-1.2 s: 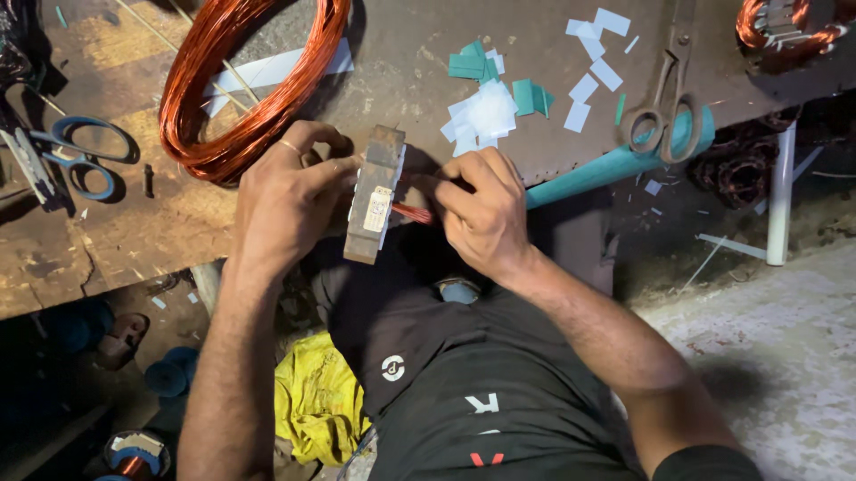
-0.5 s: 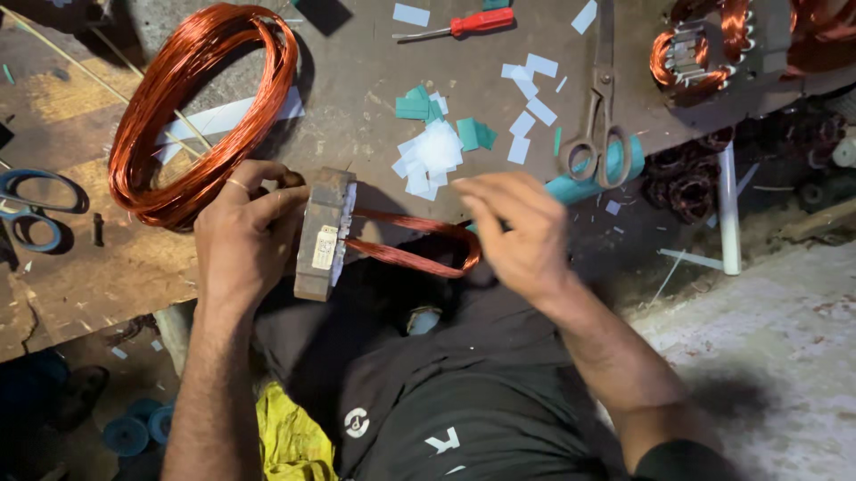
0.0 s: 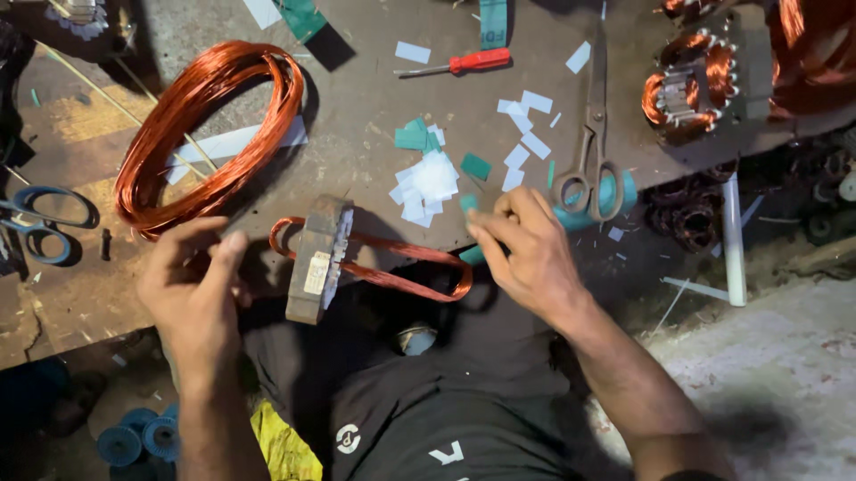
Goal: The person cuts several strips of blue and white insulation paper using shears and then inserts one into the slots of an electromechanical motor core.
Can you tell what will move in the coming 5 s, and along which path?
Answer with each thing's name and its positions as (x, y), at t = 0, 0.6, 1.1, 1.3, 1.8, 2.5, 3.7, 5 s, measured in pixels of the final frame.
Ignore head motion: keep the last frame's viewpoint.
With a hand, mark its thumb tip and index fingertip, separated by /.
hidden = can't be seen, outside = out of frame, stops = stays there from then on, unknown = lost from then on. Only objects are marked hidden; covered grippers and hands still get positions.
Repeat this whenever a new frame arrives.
metal motor core with copper coil: (318, 261) (318, 261) (318, 261) (318, 261) (315, 252) (320, 252) (320, 250) (301, 262)
small blue-green insulation paper strip: (469, 204) (455, 292) (429, 343) (418, 377) (353, 235) (349, 236) hidden hidden
small blue-green insulation paper strip: hidden hidden hidden hidden (401, 132) (401, 132) (407, 126) (385, 329)
left hand: (251, 236)/(238, 226) (429, 335)/(418, 308) (415, 357)/(407, 334) (402, 379)/(384, 364) (273, 239)/(286, 209) (305, 232)/(306, 215) (291, 226)/(295, 204) (376, 341)/(370, 316)
right hand: (475, 224)/(473, 204) (467, 299)/(464, 278) (438, 347)/(439, 324) (424, 367)/(422, 348) (374, 251)/(376, 235) (362, 243)/(363, 226) (414, 140)/(415, 120) (403, 338)/(399, 308)

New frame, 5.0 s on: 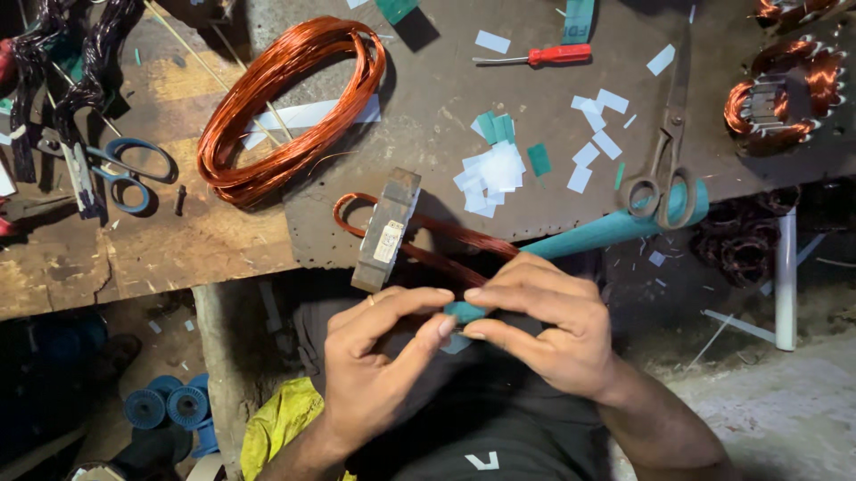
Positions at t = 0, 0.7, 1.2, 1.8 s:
small blue-green insulation paper strip: (463, 311) (440, 260) (424, 255) (422, 254)
left hand: (448, 323)/(445, 298) (313, 260)/(314, 248) (366, 253)/(376, 229) (362, 254)/(373, 235)
right hand: (474, 324)/(477, 293) (447, 275)/(454, 261) (439, 272)/(452, 265) (425, 270)/(426, 249)

